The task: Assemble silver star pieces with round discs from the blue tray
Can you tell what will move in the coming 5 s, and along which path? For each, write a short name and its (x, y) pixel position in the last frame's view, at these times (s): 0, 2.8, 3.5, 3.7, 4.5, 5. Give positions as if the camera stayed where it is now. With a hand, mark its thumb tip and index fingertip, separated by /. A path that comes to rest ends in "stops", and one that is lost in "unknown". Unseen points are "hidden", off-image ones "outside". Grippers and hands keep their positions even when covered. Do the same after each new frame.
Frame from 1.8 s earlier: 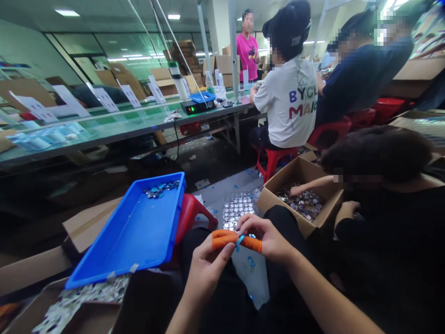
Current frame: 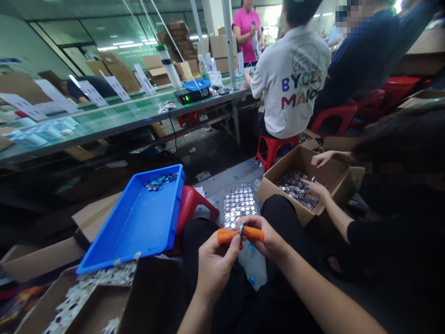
round mirror disc: (241, 229) (234, 242) (242, 238) stops
left hand: (240, 237)/(242, 243) (239, 250)/(234, 250) (239, 247)/(238, 243) (240, 247)/(239, 244) (241, 243)/(241, 246) (240, 242)/(238, 243)
right hand: (242, 234)/(243, 230) (237, 241)/(237, 239) (247, 235)/(242, 234) stops

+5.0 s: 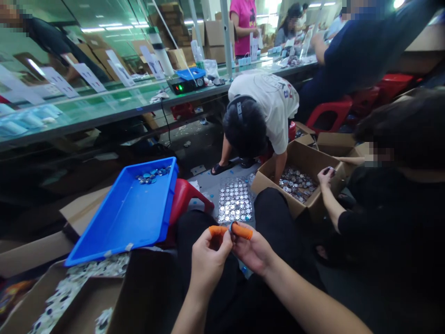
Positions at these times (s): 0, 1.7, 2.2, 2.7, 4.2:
round mirror disc: (232, 229) hidden hidden (243, 219) (234, 221)

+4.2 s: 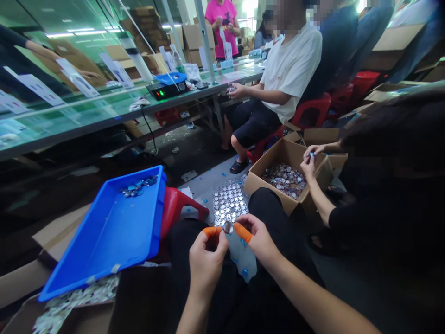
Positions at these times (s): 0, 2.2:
round mirror disc: (227, 227) (223, 219)
right hand: (231, 231)/(234, 225) (230, 219)/(228, 218)

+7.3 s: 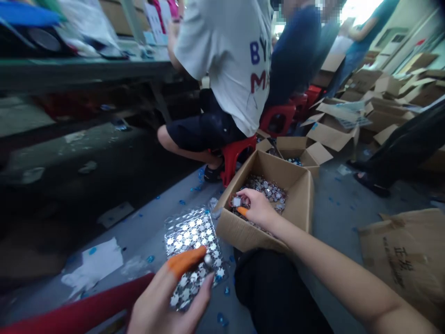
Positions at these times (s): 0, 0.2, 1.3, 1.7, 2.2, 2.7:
round mirror disc: (209, 260) (195, 255) (129, 262) (138, 258) (138, 265) (157, 256)
silver star piece: (237, 201) (201, 229) (145, 255) (144, 253) (143, 261) (158, 255)
left hand: (210, 276)/(202, 253) (192, 273)/(190, 248) (128, 277)/(125, 252) (138, 277)/(134, 252) (135, 279)/(140, 256) unknown
right hand: (240, 209)/(236, 198) (213, 237)/(199, 223) (138, 287)/(145, 243) (141, 273)/(143, 241) (143, 282)/(149, 250) (155, 284)/(166, 245)

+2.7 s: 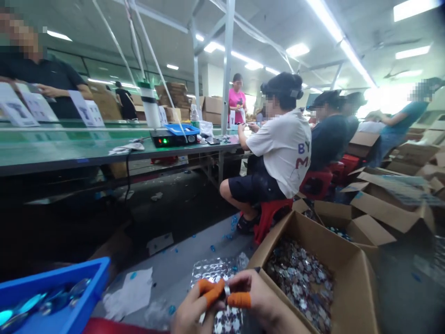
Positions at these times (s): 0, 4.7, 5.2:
round mirror disc: (227, 289) outside outside
right hand: (228, 315)/(230, 283) outside unknown

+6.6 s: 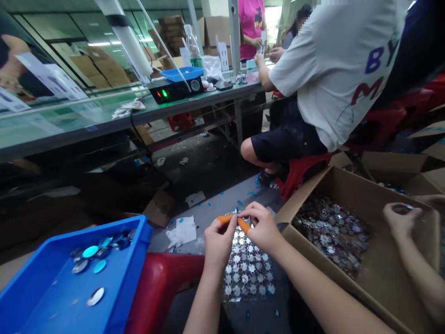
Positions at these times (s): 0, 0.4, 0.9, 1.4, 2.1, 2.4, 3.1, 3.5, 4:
round mirror disc: (236, 213) (234, 221) (235, 223) (235, 218) (234, 216) (236, 218) (237, 219) (244, 218) (281, 265)
left hand: (238, 218)/(237, 217) (232, 224)/(234, 229) (235, 226)/(236, 227) (234, 223)/(235, 223) (231, 223)/(231, 224) (233, 224)/(233, 224) (228, 219)/(226, 220) (218, 223)/(216, 224) unknown
right hand: (242, 223)/(238, 220) (237, 228)/(233, 228) (239, 229)/(235, 227) (239, 226)/(236, 224) (233, 224)/(234, 220) (234, 224)/(237, 223) (241, 222)/(242, 221) (250, 220)/(250, 222) (298, 274)/(286, 271)

